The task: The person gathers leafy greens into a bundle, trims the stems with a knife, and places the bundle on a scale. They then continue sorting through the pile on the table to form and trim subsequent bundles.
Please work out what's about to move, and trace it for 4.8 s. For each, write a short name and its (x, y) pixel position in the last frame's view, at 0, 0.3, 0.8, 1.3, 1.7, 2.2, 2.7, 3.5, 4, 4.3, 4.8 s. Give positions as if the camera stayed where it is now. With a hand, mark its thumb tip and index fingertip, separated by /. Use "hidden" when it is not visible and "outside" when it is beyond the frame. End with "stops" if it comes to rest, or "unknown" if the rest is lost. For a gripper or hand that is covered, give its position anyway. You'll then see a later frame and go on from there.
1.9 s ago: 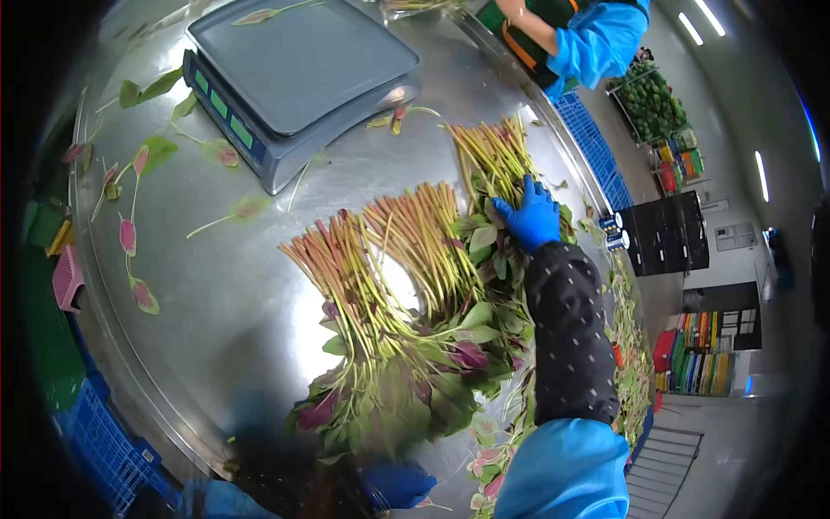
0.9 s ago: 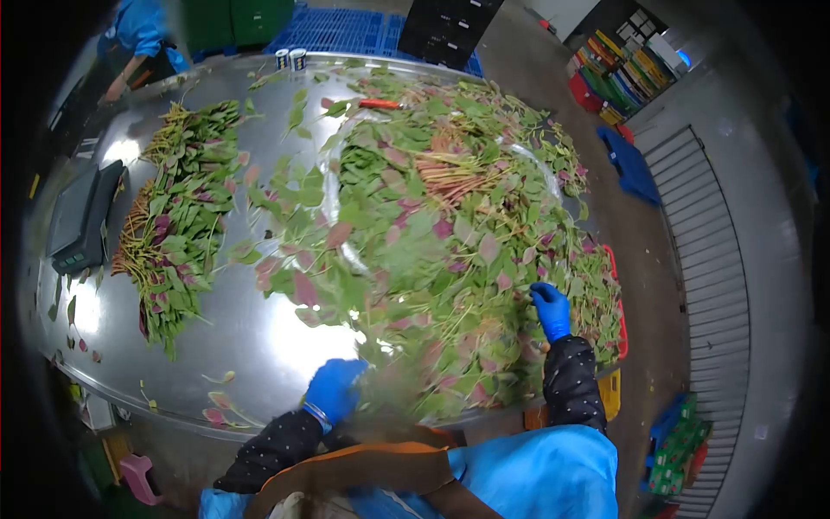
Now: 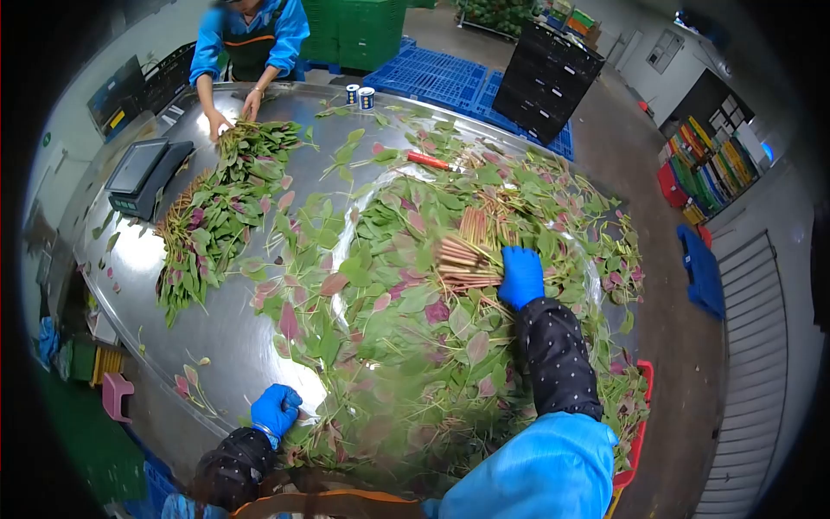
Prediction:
bundle of red-green leafy greens: (495, 269) (529, 254) (326, 351) (347, 367) (340, 368) (354, 372) (328, 417) (366, 428) (381, 437) (396, 428) (344, 383)
wooden-handled knife: hidden hidden (508, 479) (508, 479) (508, 479) (508, 479) (508, 479) (503, 454) (440, 426) (444, 438) (408, 508)
left hand: (292, 403)/(294, 400) (296, 400)/(297, 394) (335, 435)/(370, 429) (338, 421)/(368, 411) (342, 442)/(361, 423) (364, 440)/(374, 427) (363, 491)/(397, 484) (394, 448)/(400, 444) (403, 469)/(403, 464) (395, 452)/(391, 438) (323, 421)/(329, 379)
right hand: (508, 277)/(505, 257) (545, 268)/(537, 244) (315, 411)/(288, 404) (329, 499)/(323, 493) (369, 454)/(366, 441) (346, 468)/(353, 443) (370, 515)/(366, 502) (501, 454)/(504, 445) (445, 431)/(443, 421) (446, 431)/(449, 415) (444, 481)/(472, 430)

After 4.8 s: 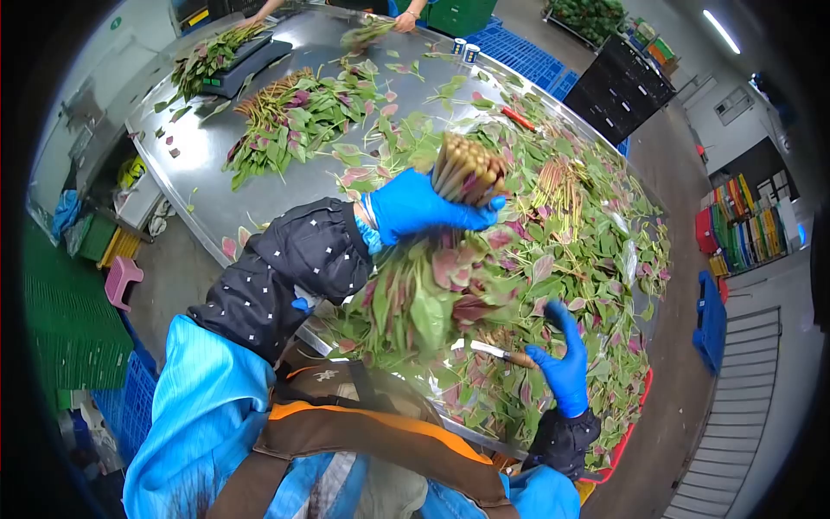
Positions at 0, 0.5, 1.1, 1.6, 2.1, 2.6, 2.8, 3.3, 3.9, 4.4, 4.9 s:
bundle of red-green leafy greens: (438, 253) (434, 260) (448, 290) (457, 270) hidden hidden hidden hidden hidden hidden hidden
left hand: (481, 225)/(489, 198) (468, 221)/(472, 192) (320, 184)/(317, 173) (430, 278)/(432, 252) (378, 234)/(388, 224) (402, 288)/(383, 269) (414, 303)/(417, 296) (372, 259)/(373, 260) (401, 295)/(418, 272) (363, 230)/(371, 216) (370, 197)/(374, 190)
right hand: (522, 355)/(555, 306) (410, 326)/(490, 259) (465, 309)/(477, 270) (513, 290)/(486, 247) unknown

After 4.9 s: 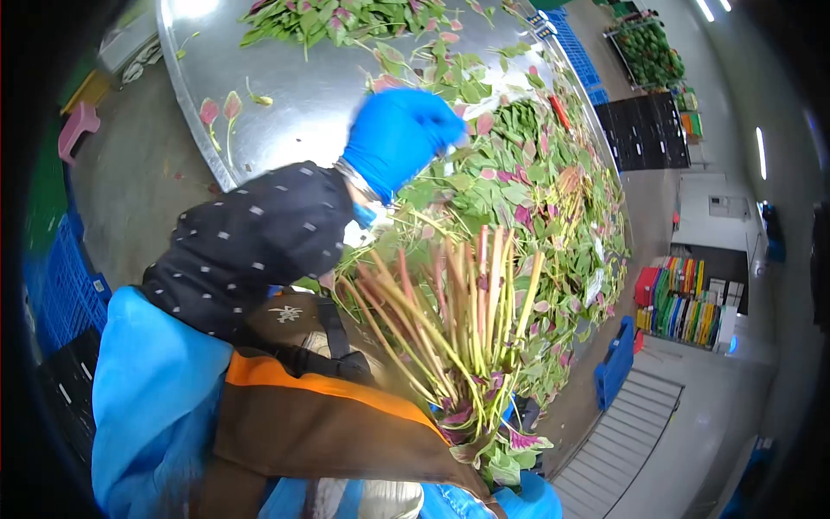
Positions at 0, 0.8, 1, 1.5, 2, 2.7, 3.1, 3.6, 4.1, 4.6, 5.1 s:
bundle of red-green leafy greens: hidden hidden hidden (459, 337) (496, 329) (504, 316) (506, 336) (435, 235) (383, 216) (380, 213) (377, 213)
left hand: (456, 132)/(461, 126) (503, 265)/(504, 260) (490, 266)/(477, 239) (420, 178)/(412, 167) (436, 294)/(449, 283) (454, 302)/(471, 290) (469, 272)/(521, 175) (432, 251)/(458, 272) (369, 246)/(389, 259) (363, 297)/(371, 276) (360, 297)/(360, 289)

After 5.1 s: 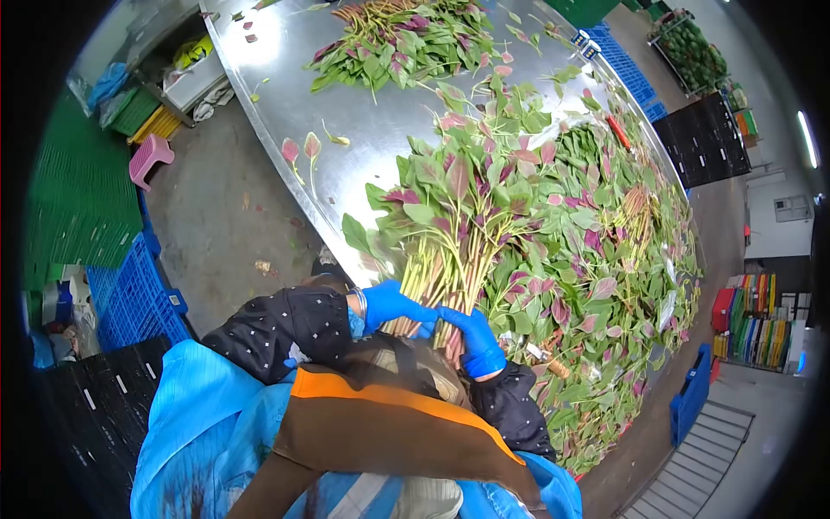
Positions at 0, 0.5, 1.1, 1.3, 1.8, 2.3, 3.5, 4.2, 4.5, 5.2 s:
bundle of red-green leafy greens: (451, 240) (519, 200) (521, 173) (480, 258) (484, 255) (482, 256) (461, 237) (463, 251) (463, 245) (442, 118)
left hand: (435, 315)/(436, 310) (391, 229)/(394, 227) (507, 283)/(513, 271) (455, 318)/(459, 307) (456, 344)/(457, 338) (462, 347)/(466, 332) (461, 335)/(476, 317) (464, 348)/(467, 340) (446, 325)/(446, 317) (476, 186)/(486, 192)
right hand: (445, 311)/(436, 317) (604, 291)/(606, 298) (589, 291)/(580, 289) (471, 303)/(461, 304) (457, 308)/(448, 309) (562, 225)/(565, 215) (571, 309)/(562, 301) (462, 312)/(449, 315) (461, 308)/(452, 307) (645, 301)/(642, 310)

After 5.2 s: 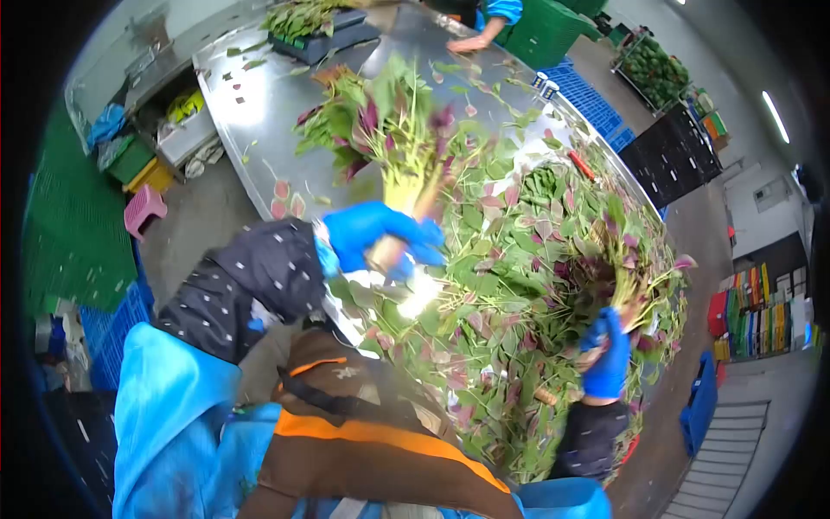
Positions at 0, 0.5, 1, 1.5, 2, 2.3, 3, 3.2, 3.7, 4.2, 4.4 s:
bundle of red-green leafy greens: (405, 175) (459, 288) (466, 279) (415, 265) (465, 115) (450, 47) (424, 82) stops
small bunch of red-stemmed stalks: hidden hidden hidden hidden hidden hidden hidden hidden (603, 304) (599, 311) (625, 307)
left hand: (429, 229)/(441, 233) (444, 360)/(445, 365) (444, 355)/(450, 359) (333, 256)/(342, 277) (315, 157)/(327, 152) (327, 182)/(339, 176) (333, 169)/(343, 162) (357, 188)/(373, 175) (397, 244)/(412, 229) (472, 245)/(491, 218) (635, 313)/(639, 288)
right hand: (609, 312)/(608, 321) (451, 330)/(443, 325) (440, 344)/(439, 347) (399, 283)/(399, 223) (441, 82)/(456, 73) (424, 32)/(437, 22) (429, 190)/(444, 177) (516, 297)/(527, 289) (620, 316)/(621, 312) (632, 333)/(634, 328) (652, 319)/(657, 309)

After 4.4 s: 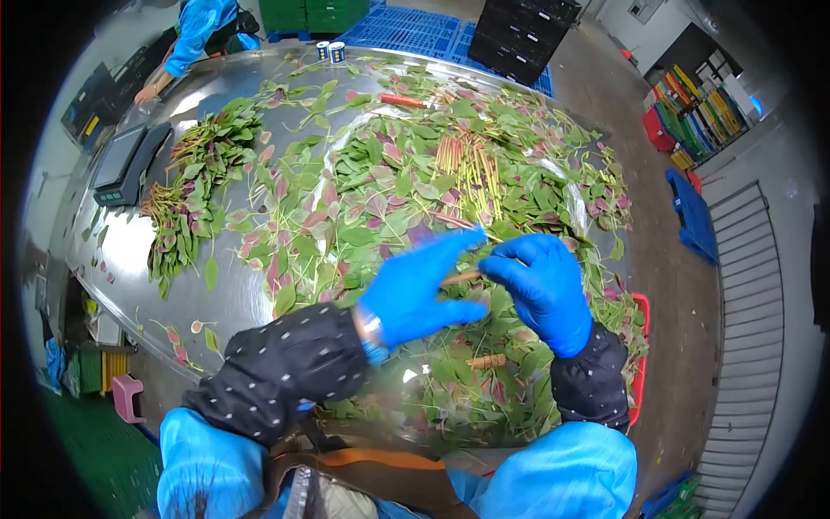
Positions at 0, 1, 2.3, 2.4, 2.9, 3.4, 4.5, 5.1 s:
small bunch of red-stemmed stalks: (456, 279) (331, 375) (181, 342) (201, 334) (199, 324) (251, 330) (163, 316) (247, 324)
left hand: (469, 286)/(464, 243) (297, 329)/(323, 321) (179, 319)/(197, 304) (216, 321)/(222, 300) (188, 294)/(215, 282) (222, 294)/(246, 274) (157, 284)/(178, 269) (259, 298)/(282, 292)
right hand: (513, 266)/(509, 252) (360, 408)/(359, 400) (317, 300)/(316, 289) (308, 305)/(307, 293) (329, 315)/(330, 301) (286, 341)/(283, 317) (344, 313)/(338, 306) (266, 293)/(251, 242)

